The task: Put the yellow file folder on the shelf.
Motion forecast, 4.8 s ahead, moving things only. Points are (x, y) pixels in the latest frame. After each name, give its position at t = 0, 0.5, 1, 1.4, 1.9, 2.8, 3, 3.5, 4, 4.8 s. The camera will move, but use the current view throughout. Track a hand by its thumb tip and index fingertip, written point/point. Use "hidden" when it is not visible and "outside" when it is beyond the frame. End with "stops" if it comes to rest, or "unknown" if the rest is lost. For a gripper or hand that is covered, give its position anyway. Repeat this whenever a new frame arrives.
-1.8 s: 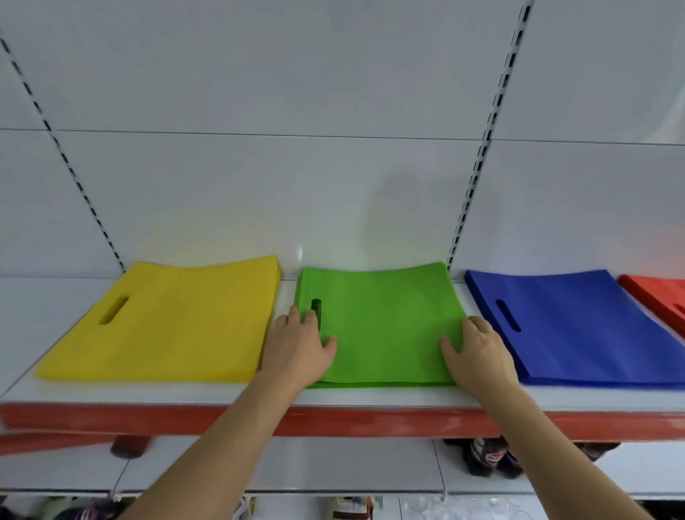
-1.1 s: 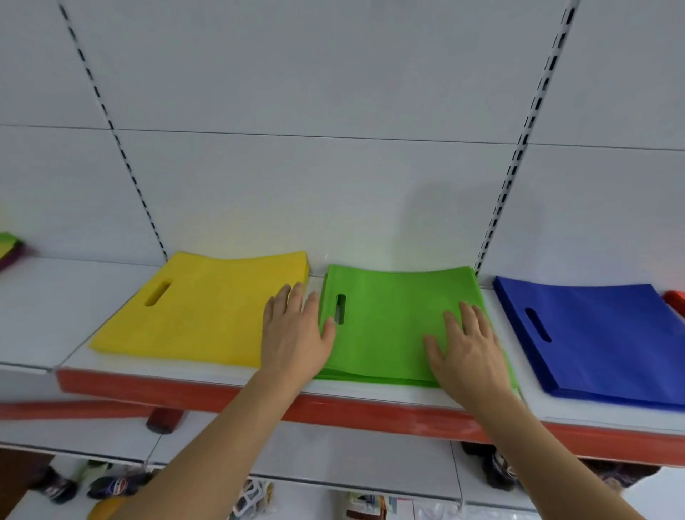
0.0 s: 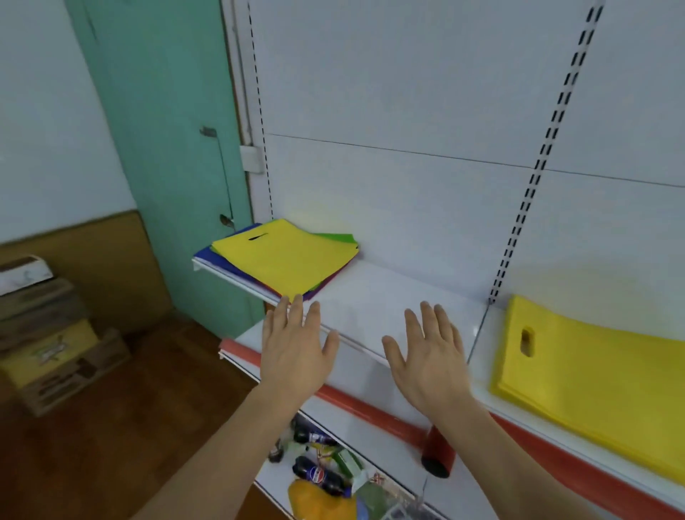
yellow file folder: (286, 255) (286, 255) (283, 252) (294, 261) (300, 263) (319, 245) (331, 229) (351, 242) (451, 333) (623, 401)
left hand: (334, 329)/(315, 300) (269, 272)/(257, 256) (258, 260)/(256, 244) (265, 264)/(264, 255) (267, 265)/(263, 251) (271, 241)/(269, 226) (268, 217)/(268, 202) (279, 223)/(287, 224) (363, 275)/(368, 271) (514, 348)/(517, 329)
right hand: (388, 337)/(410, 312) (309, 279)/(332, 265) (287, 272)/(316, 265) (296, 274)/(324, 275) (314, 274)/(338, 265) (335, 246)/(335, 259) (334, 238)/(347, 248) (366, 274)/(379, 258) (483, 417)/(485, 399) outside

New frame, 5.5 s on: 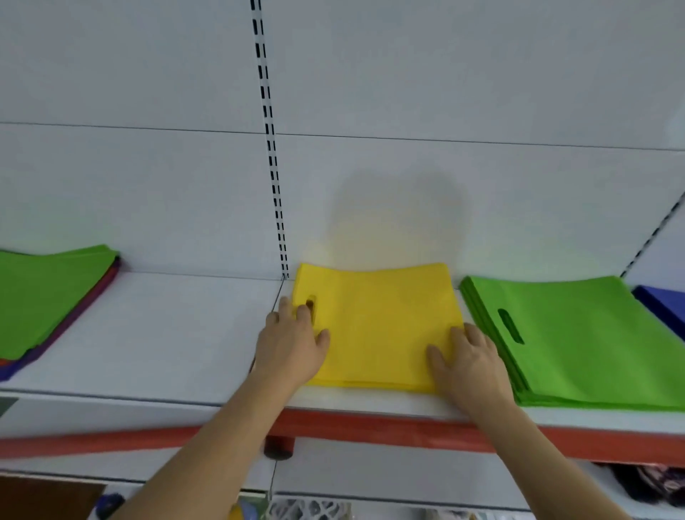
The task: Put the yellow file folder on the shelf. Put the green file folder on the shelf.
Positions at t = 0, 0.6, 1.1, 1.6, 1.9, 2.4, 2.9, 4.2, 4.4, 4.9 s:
yellow file folder: (378, 326) (376, 306) stops
green file folder: (43, 295) (43, 295) (43, 295) (43, 295) (43, 295) (77, 302) (94, 306) (103, 295) (110, 276) (93, 264)
left hand: (326, 331)/(303, 316) (327, 331)/(295, 304) (192, 362)/(161, 328) outside outside outside outside outside outside outside
right hand: (434, 354)/(454, 349) (420, 346)/(441, 321) (284, 370)/(316, 329) (47, 406)/(109, 354) outside/(60, 320) outside/(60, 300) (20, 340)/(58, 329) (105, 292)/(108, 283) (87, 279)/(91, 265) (92, 302)/(91, 261)

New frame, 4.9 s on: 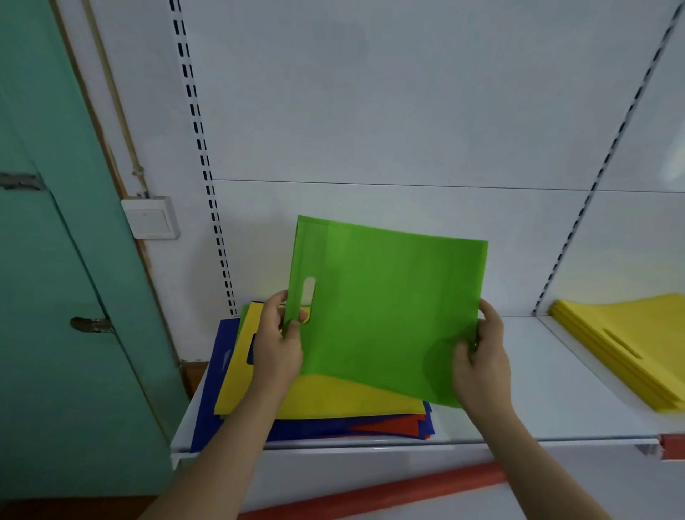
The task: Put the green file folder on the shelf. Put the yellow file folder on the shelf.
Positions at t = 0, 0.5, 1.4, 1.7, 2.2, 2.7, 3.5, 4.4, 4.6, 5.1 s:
green file folder: (387, 311) (435, 326) outside outside outside outside outside outside outside hidden
left hand: (294, 323)/(292, 294) (332, 328)/(341, 309) outside outside outside outside outside outside/(684, 410) outside/(614, 447) (437, 451)/(382, 423)
right hand: (465, 347)/(476, 308) (521, 374)/(520, 359) outside outside outside outside outside outside outside/(666, 389) (479, 410)/(449, 362)

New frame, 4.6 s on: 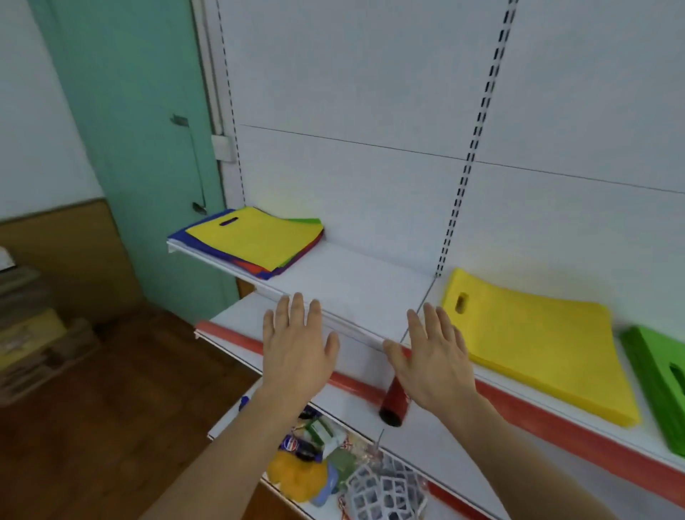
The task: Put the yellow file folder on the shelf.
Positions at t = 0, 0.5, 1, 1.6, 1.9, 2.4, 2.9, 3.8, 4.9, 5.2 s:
yellow file folder: (257, 236) (257, 236) (257, 236) (261, 241) (262, 241) (271, 245) (281, 251) (301, 260) (324, 237) (363, 257)
left hand: (334, 329)/(314, 297) (240, 268)/(227, 247) (230, 247)/(225, 234) (237, 245)/(236, 231) (238, 247)/(237, 234) (239, 246)/(244, 235) (239, 257)/(249, 243) (247, 245)/(251, 228) (262, 212)/(262, 216) (295, 218)/(292, 235)
right hand: (387, 341)/(413, 311) (279, 266)/(304, 255) (263, 251)/(289, 242) (259, 255)/(289, 248) (270, 258)/(289, 248) (280, 256)/(304, 261) (297, 260)/(311, 248) (333, 268)/(330, 271) (331, 249)/(332, 253) (373, 280)/(390, 270)

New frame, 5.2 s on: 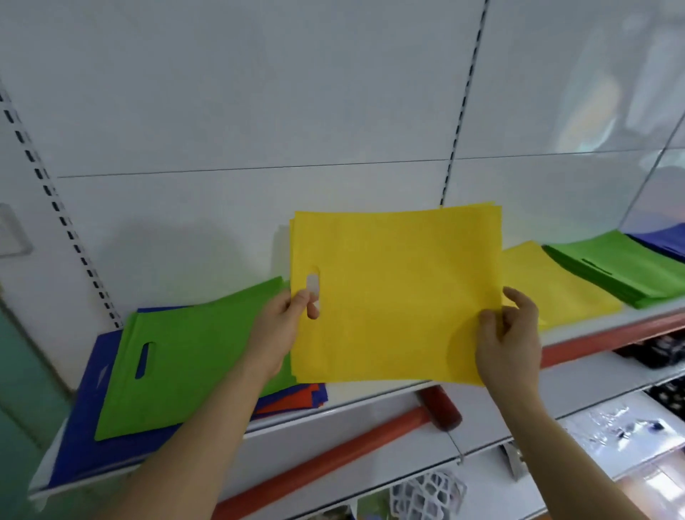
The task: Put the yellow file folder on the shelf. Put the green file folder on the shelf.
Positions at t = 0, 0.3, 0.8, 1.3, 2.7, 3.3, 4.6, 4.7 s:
yellow file folder: (396, 295) (496, 304) (532, 299) (502, 292) (488, 285) stops
green file folder: (193, 359) (193, 359) (193, 359) (193, 359) (193, 359) (193, 359) (268, 346) (273, 346)
left hand: (304, 293)/(314, 317) (428, 295)/(438, 310) (491, 288)/(491, 283) (479, 288)/(466, 279) (470, 317)/(434, 302) (322, 413)/(272, 400) (211, 388)/(166, 371) (211, 388)/(173, 370)
right hand: (491, 314)/(506, 296) (626, 331)/(617, 319) (655, 314)/(641, 298) (593, 282)/(582, 268) (520, 303)/(506, 281) (383, 373)/(376, 334) (287, 356)/(320, 344) (296, 354)/(318, 332)

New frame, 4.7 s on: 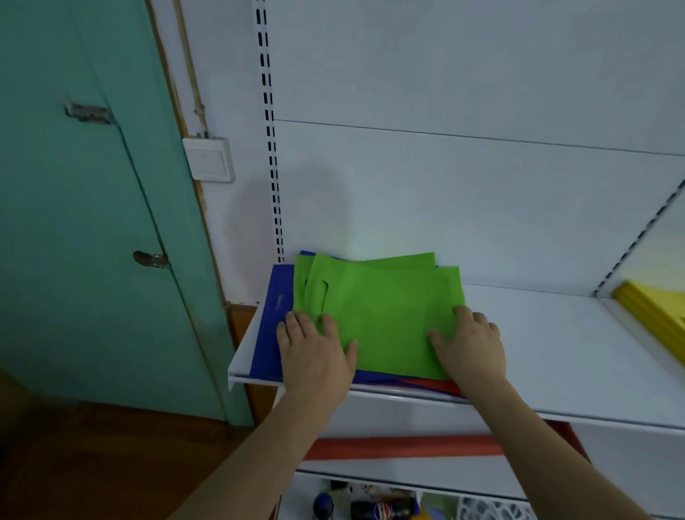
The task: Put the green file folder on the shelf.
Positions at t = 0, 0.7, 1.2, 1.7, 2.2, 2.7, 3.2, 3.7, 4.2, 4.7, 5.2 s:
green file folder: (380, 316) (411, 294) (439, 263) (513, 285) outside outside outside outside outside outside outside
left hand: (356, 340)/(323, 313) (353, 303)/(337, 283) (355, 273)/(360, 268) (402, 280)/(414, 287) (668, 346)/(674, 336) outside outside outside outside outside outside
right hand: (434, 335)/(459, 319) (482, 308)/(490, 315) (507, 313)/(516, 314) (617, 344)/(634, 338) outside outside outside outside outside outside outside

